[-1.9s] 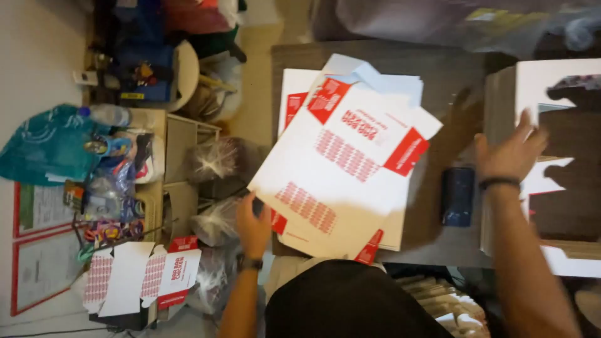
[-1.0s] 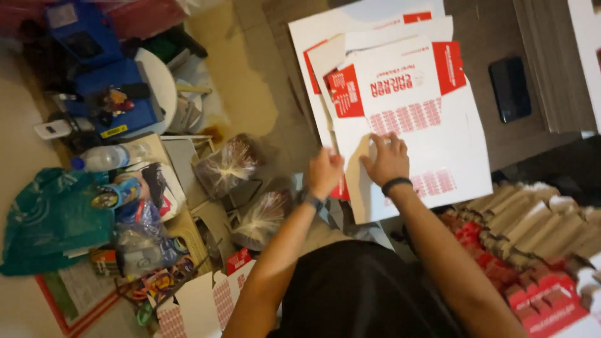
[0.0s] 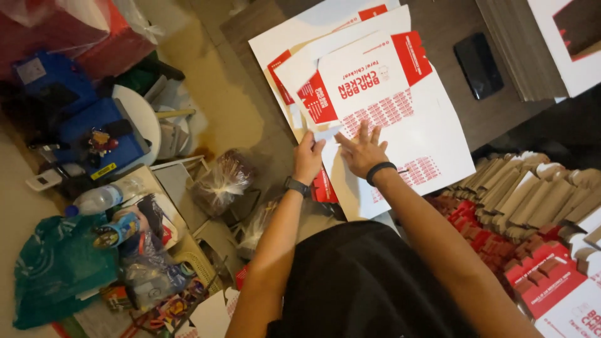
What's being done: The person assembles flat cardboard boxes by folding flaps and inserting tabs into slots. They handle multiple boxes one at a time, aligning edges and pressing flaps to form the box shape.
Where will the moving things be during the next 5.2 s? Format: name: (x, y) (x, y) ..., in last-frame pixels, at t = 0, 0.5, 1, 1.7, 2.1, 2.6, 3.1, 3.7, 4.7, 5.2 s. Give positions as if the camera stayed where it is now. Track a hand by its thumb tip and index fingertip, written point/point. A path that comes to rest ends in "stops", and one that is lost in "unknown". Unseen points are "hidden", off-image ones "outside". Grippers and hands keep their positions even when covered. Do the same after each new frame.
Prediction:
red and white die-cut box blanks: (383, 127) (383, 125) (385, 128) (389, 126) (378, 129) (369, 129) (370, 129) (371, 121) (366, 113) (379, 125)
white cardboard offcut frame: (324, 141) (322, 146) (335, 170) (333, 156) (327, 164) (430, 165) (435, 157) (436, 123) (465, 67) (343, 140)
left hand: (325, 140)/(319, 142) (321, 149)/(313, 147) (345, 197)/(332, 179) (345, 199)/(338, 201) (339, 197)/(332, 192) (425, 180)/(434, 143) (425, 179)/(432, 144) (416, 161)/(430, 109) (414, 153)/(418, 109) (340, 152)/(328, 132)
right hand: (342, 154)/(336, 135) (338, 158)/(344, 125) (364, 191)/(372, 144) (353, 193)/(370, 142) (426, 154)/(440, 140) (436, 179)/(432, 179) (436, 167)/(434, 169) (426, 112)/(425, 113) (458, 74)/(454, 70) (389, 172)/(379, 161)

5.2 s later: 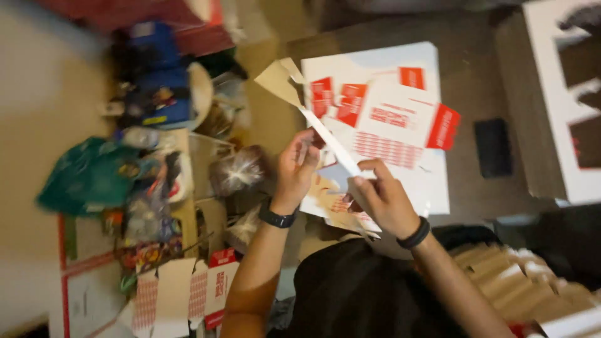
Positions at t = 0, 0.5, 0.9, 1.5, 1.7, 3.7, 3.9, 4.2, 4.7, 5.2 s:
white cardboard offcut frame: (329, 141) (236, 169) (226, 186) (253, 155) (262, 154) (358, 175) (362, 172) (378, 165) (197, 153) (143, 101)
left hand: (321, 148)/(321, 132) (241, 182)/(233, 172) (213, 194)/(214, 183) (247, 226)/(246, 216) (260, 205)/(259, 207) unknown
right hand: (356, 181)/(353, 170) (293, 211)/(292, 201) (277, 228)/(278, 214) (278, 182)/(282, 183) (281, 187)/(285, 195) (383, 171)/(380, 146) (385, 171)/(384, 148) (391, 192)/(384, 206) (354, 228)/(352, 221) (291, 157)/(298, 127)

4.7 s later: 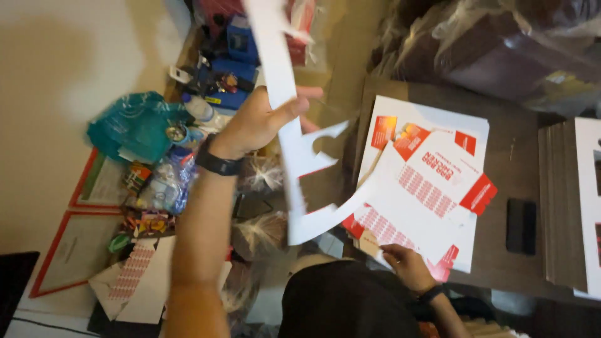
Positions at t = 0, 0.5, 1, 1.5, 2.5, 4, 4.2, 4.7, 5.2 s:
red and white die-cut box blanks: (421, 199) (421, 199) (421, 199) (421, 199) (421, 199) (395, 203) (397, 203) (389, 204) (386, 204)
white cardboard offcut frame: (289, 131) (298, 67) (394, 95) outside outside outside outside outside outside
left hand: (307, 104)/(321, 92) (294, 163)/(315, 140) (322, 78)/(294, 76) (560, 168)/(570, 157) outside (388, 221)/(378, 202) (391, 221)/(381, 203) (376, 218)/(364, 199) (364, 225)/(354, 207)
right hand: (385, 255)/(381, 249) (361, 167)/(369, 145) (459, 171)/(458, 174) outside outside (569, 260)/(578, 258) (565, 260)/(576, 259) (573, 260)/(584, 258) (584, 159)/(598, 154)

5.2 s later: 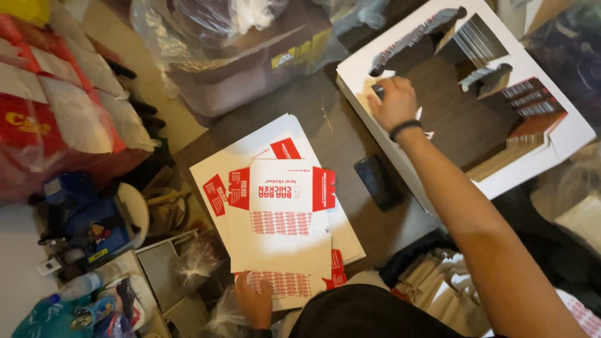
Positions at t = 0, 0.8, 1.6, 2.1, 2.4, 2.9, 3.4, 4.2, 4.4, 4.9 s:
red and white die-cut box blanks: (281, 235) (281, 236) (307, 224) (323, 226) (368, 228) (305, 210) (287, 210) (285, 218) (292, 216) (293, 237)
white cardboard offcut frame: (465, 99) (453, 87) (430, 118) stops
left hand: (263, 281)/(248, 271) (261, 290)/(243, 285) (259, 276)/(239, 262) (255, 281)/(238, 266) (254, 273)/(248, 262) (211, 290)/(232, 270) (218, 279)/(225, 280) (233, 274)/(233, 282) (233, 274)/(235, 278) (217, 281)/(210, 279)
right hand: (371, 97)/(378, 85) (348, 93)/(358, 75) (337, 263)/(359, 243) (362, 258)/(370, 255) (423, 271)/(425, 262) (264, 168)/(261, 166) (239, 178)/(236, 177) (231, 177)/(224, 166) (266, 160)/(276, 153) (296, 216)/(307, 202)

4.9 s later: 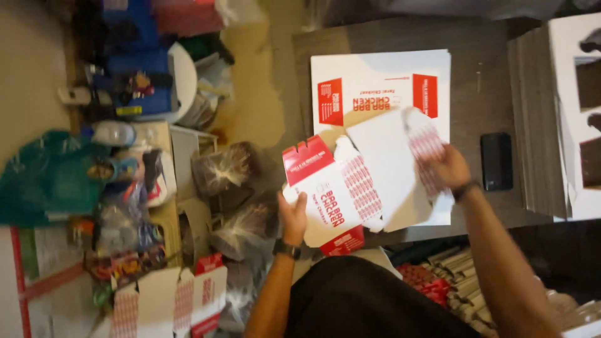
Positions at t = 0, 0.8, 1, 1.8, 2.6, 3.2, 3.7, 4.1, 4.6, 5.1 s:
red and white die-cut box blanks: (368, 183) (414, 247) outside outside hidden hidden hidden hidden hidden hidden
stack of printed cardboard sheets: (380, 103) (380, 103) (380, 103) (393, 142) (369, 150) (361, 178) (390, 168) (460, 186) (450, 163) (446, 179)
left hand: (308, 191)/(291, 186) (406, 199)/(410, 157) outside (349, 192)/(350, 190) (305, 197)/(290, 193) (301, 153)/(293, 153) (313, 169)/(300, 158) (330, 166)/(306, 139) (330, 153)/(317, 146) (322, 156)/(310, 146)
right hand: (416, 160)/(426, 153) outside outside outside (408, 223)/(422, 222) (406, 231)/(406, 232) (433, 225)/(437, 216) (469, 196)/(479, 194) (480, 194)/(502, 172) (443, 194)/(443, 190)

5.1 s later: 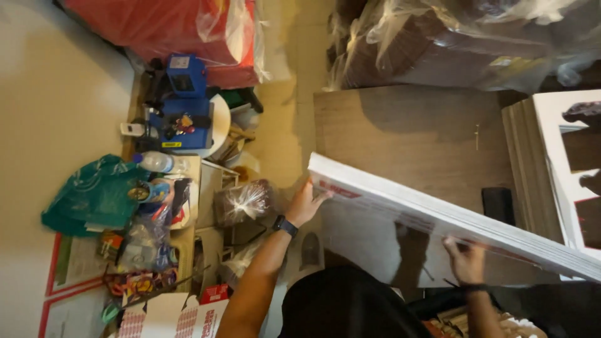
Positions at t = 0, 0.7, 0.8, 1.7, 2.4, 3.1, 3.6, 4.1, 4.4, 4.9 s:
stack of printed cardboard sheets: (441, 221) (379, 205) (378, 203) (372, 203) (406, 176) (406, 176) (406, 176) (406, 176) (406, 176) hidden
thin batch of printed cardboard sheets: hidden hidden hidden hidden (378, 219) (368, 215) (366, 218) (363, 221) (368, 218) (362, 224)
left hand: (331, 193)/(322, 183) (335, 201)/(317, 197) (329, 201)/(314, 194) (308, 250)/(301, 241) (313, 256)/(313, 258) (332, 269)/(327, 275) (330, 271)/(322, 276) (331, 275)/(327, 275) (339, 301)/(332, 296) (344, 309)/(333, 312)
right hand: (444, 238)/(445, 235) (421, 229)/(431, 241) (418, 229)/(430, 239) (414, 282)/(432, 279) (426, 281)/(424, 279) (355, 274)/(368, 242) (335, 284)/(340, 232) (336, 278)/(340, 232) (334, 266)/(342, 231) (410, 317)/(422, 322)

